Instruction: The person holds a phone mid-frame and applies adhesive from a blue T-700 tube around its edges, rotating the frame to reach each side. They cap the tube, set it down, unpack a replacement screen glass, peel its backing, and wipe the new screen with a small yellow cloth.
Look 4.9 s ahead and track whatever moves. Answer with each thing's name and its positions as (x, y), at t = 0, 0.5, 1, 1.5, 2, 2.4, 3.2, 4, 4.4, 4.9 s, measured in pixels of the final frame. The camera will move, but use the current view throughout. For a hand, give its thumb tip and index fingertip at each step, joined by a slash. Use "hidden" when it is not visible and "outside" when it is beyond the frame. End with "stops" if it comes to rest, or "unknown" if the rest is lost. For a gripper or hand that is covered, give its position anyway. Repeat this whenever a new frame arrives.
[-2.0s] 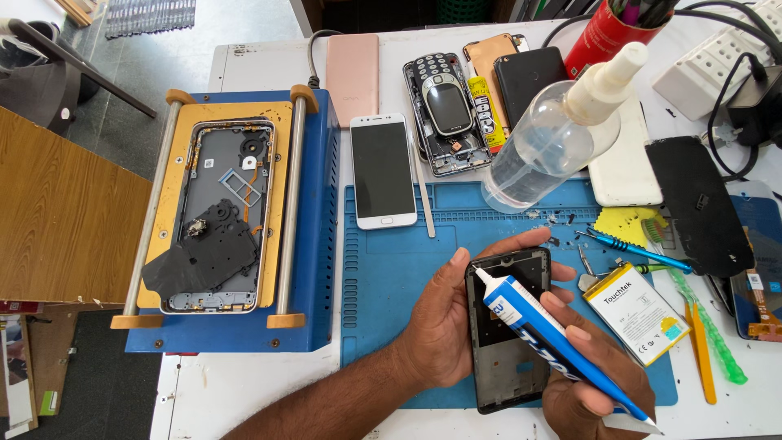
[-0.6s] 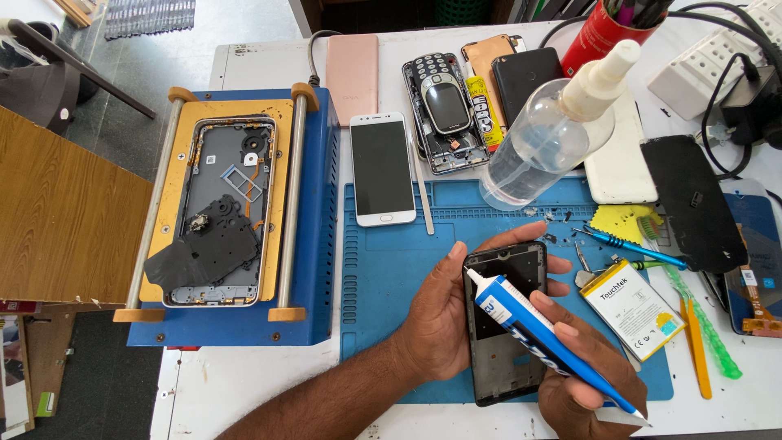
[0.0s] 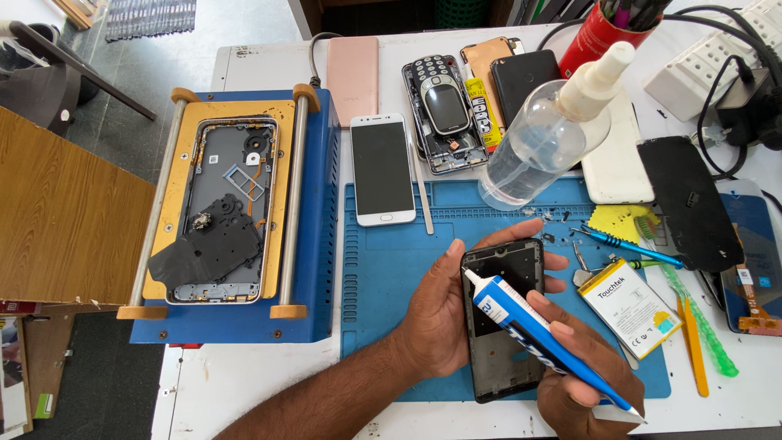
black phone mid-frame: (506, 320) (514, 354) (483, 358) (496, 371) (457, 359) (419, 337) (409, 403) (377, 405) (331, 431) (279, 404)
blue T-7000 adhesive tube: (546, 341) (554, 371) (529, 381) (540, 397) (507, 393) (480, 376) (476, 430) outside outside (420, 439)
left hand: (455, 230)/(541, 225) (458, 255)/(547, 249) (422, 263)/(517, 253) (428, 273)/(525, 262) (393, 249)/(494, 242) (360, 239)/(464, 230) (350, 284)/(458, 271) (301, 289)/(423, 273) (250, 307)/(383, 288) (199, 286)/(333, 262)
right hand: (578, 371)/(562, 320) (565, 399)/(563, 352) (549, 424)/(537, 373) (548, 427)/(550, 382) (506, 414)/(520, 369) (482, 399)/(493, 356) outside/(492, 413) outside/(476, 430) outside outside/(434, 429)

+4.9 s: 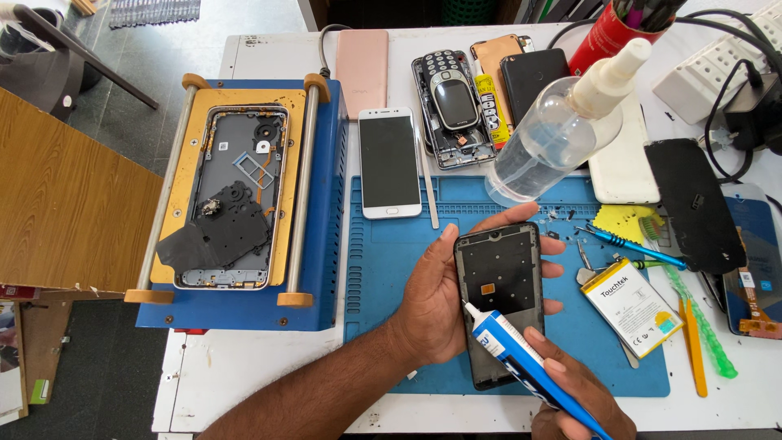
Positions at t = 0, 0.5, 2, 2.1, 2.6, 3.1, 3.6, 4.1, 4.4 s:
black phone mid-frame: (501, 306) (486, 245) (526, 199) (527, 194) (529, 210) (543, 234) (548, 231) (547, 234) (554, 264)
blue T-7000 adhesive tube: (535, 373) (517, 318) (546, 298) (547, 294) (549, 308) (560, 328) (564, 330) (563, 337) (569, 359)
left hand: (443, 219)/(528, 208) (442, 184)/(506, 177) (487, 138)/(546, 132) (487, 135)/(544, 128) (488, 153)/(544, 144) (502, 172)/(561, 163) (508, 176)/(566, 165) (508, 179)/(566, 167) (511, 203)/(570, 190)
right hand: (557, 405)/(548, 364) (521, 336)/(521, 299) (555, 317)/(558, 285) (554, 313)/(557, 282) (553, 326)/(560, 295) (564, 348)/(575, 317) (568, 349)/(577, 319) (570, 354)/(579, 324) (574, 379)/(585, 348)

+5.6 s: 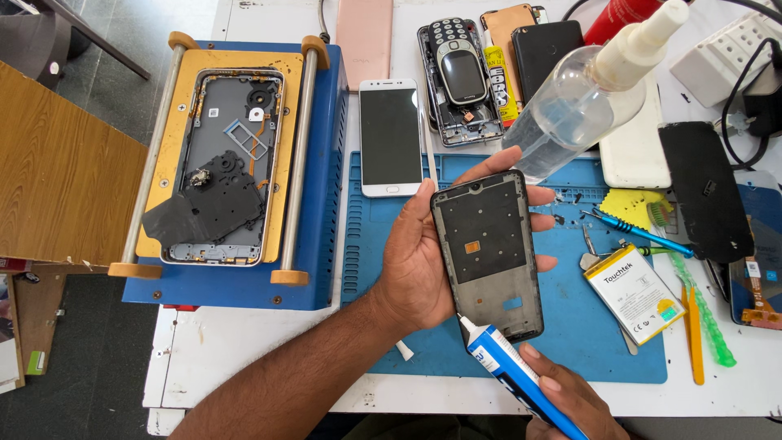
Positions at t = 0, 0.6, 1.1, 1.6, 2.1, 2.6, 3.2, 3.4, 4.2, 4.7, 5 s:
black phone mid-frame: (487, 259) (492, 274) (500, 281) (506, 282) (505, 278) (499, 282) (518, 313) (521, 318) (541, 342) (563, 363) (576, 382)
blue T-7000 adhesive tube: (528, 384) (531, 395) (536, 399) (542, 406) (540, 405) (540, 417) outside outside outside outside outside
left hand: (421, 175)/(514, 152) (424, 186)/(517, 169) (434, 195)/(527, 176) (434, 198)/(524, 176) (439, 198)/(528, 178) (428, 204)/(520, 176) (439, 229)/(531, 200) (442, 233)/(533, 205) (466, 251)/(554, 237) (508, 253)/(601, 252) (547, 268)/(635, 271)
right hand: (534, 404)/(546, 371) (534, 417)/(545, 379) (543, 420)/(556, 388) (547, 425)/(560, 393) (547, 428)/(562, 396) outside/(559, 406) outside outside outside outside outside

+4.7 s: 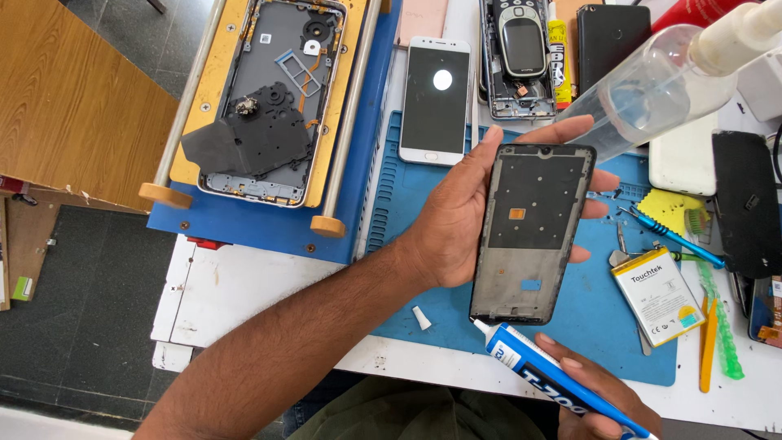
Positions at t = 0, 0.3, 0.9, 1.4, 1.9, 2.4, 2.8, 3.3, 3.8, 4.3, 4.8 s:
black phone mid-frame: (529, 235) (539, 258) (534, 286) (539, 286) (541, 282) (535, 279) (534, 279) (534, 293) stops
blue T-7000 adhesive tube: (560, 383) (567, 385) (565, 388) (575, 387) (573, 388) (569, 389) (565, 388) (567, 405) (579, 409) (592, 418) (592, 415)
left hand: (494, 124)/(579, 132) (527, 143)/(607, 162) (555, 186)/(604, 222) (558, 180)/(613, 218) (560, 176)/(618, 214) (551, 176)/(610, 211) (550, 176)/(608, 212) (552, 189)/(610, 223) stops
right hand: (598, 398)/(564, 359) (614, 401)/(570, 364) (620, 393)/(564, 368) (643, 397)/(583, 362) (641, 401)/(579, 364) (634, 398)/(573, 366) (628, 400)/(567, 364) (632, 417)/(570, 380) (641, 418)/(579, 385) (648, 423)/(591, 393) (665, 432)/(596, 395)

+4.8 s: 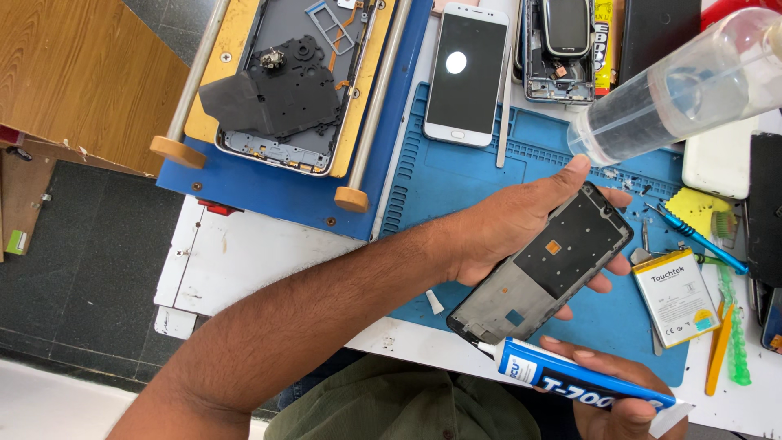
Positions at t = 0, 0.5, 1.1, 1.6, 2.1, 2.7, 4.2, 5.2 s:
black phone mid-frame: (540, 265) (536, 264) (535, 271) (537, 275) (536, 275) (533, 275) (528, 236) (588, 278)
blue T-7000 adhesive tube: (579, 383) (575, 382) (577, 395) (586, 405) (595, 412) (612, 402) (652, 226) (746, 173)
left hand: (573, 159)/(625, 201) (571, 156)/(619, 198) (569, 161)/(617, 202) (571, 162)/(621, 201) (571, 161)/(618, 201) (566, 153)/(623, 198) (501, 141)/(570, 121) (573, 238)/(625, 252)
right hand: (647, 400)/(585, 366) (639, 400)/(574, 364) (632, 407)/(578, 373) (644, 417)/(587, 380) (643, 414)/(592, 382) (666, 400)/(609, 372) (740, 244)/(663, 204) outside/(757, 163)

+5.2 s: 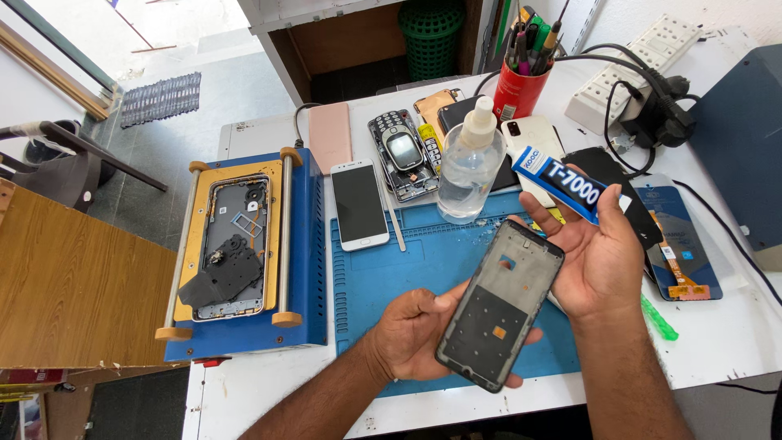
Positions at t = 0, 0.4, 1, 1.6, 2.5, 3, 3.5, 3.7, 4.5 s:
black phone mid-frame: (500, 306) (466, 299) (468, 290) (469, 287) (468, 287) (468, 287) (466, 287) (466, 287) (462, 281)
blue T-7000 adhesive tube: (566, 183) (619, 234) (479, 291) (478, 292) (476, 293) (475, 292) (472, 299) (473, 302) (475, 316)
left hand: (450, 283)/(516, 274) (411, 242)/(493, 250) (419, 246)/(476, 265) (419, 242)/(473, 264) (417, 243)/(475, 258) (417, 242)/(476, 258) (415, 240)/(488, 250) (414, 239)/(491, 251) (409, 233)/(482, 234)
right hand: (621, 190)/(571, 173) (680, 251)/(625, 223) (493, 321)/(494, 278) (487, 321)/(489, 279) (485, 322)/(487, 279) (485, 323)/(485, 281) (479, 327)/(484, 285) (480, 332)/(485, 288) (484, 346)/(486, 303)

